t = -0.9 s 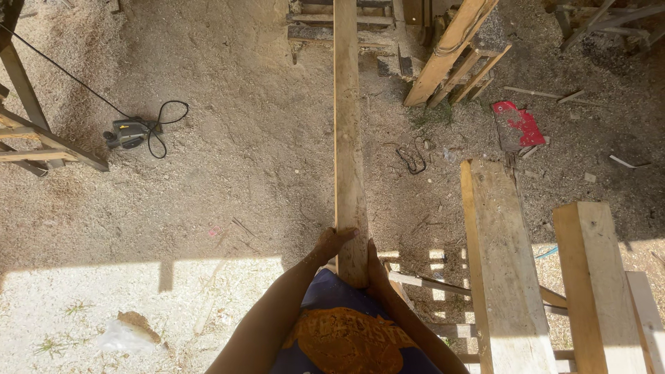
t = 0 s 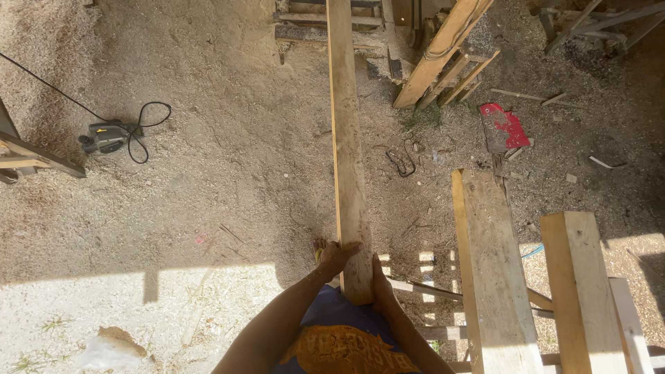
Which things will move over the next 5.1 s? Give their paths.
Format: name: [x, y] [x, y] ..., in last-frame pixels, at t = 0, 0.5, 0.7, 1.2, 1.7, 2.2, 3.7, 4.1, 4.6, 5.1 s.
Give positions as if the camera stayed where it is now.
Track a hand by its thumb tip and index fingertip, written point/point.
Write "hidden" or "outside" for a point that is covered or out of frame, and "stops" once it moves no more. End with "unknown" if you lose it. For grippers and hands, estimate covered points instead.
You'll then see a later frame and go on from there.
long wooden plank: [347, 151] [343, 139] [343, 135] [343, 127] [343, 118] [343, 111] [340, 98] [341, 96] [339, 99] [341, 88]
left hand: [361, 244]/[349, 249] [354, 229]/[343, 235] [353, 224]/[344, 230] [355, 217]/[347, 223] [355, 206]/[346, 214] [353, 199]/[346, 206] [349, 185]/[338, 193] [350, 183]/[340, 187] [347, 186]/[335, 191] [349, 172]/[337, 173]
right hand: [377, 253]/[360, 266] [370, 239]/[350, 250] [369, 233]/[347, 239] [370, 225]/[348, 233] [369, 215]/[348, 226] [368, 209]/[346, 218] [365, 195]/[344, 205] [366, 195]/[345, 204] [364, 196]/[343, 204] [365, 183]/[341, 195]

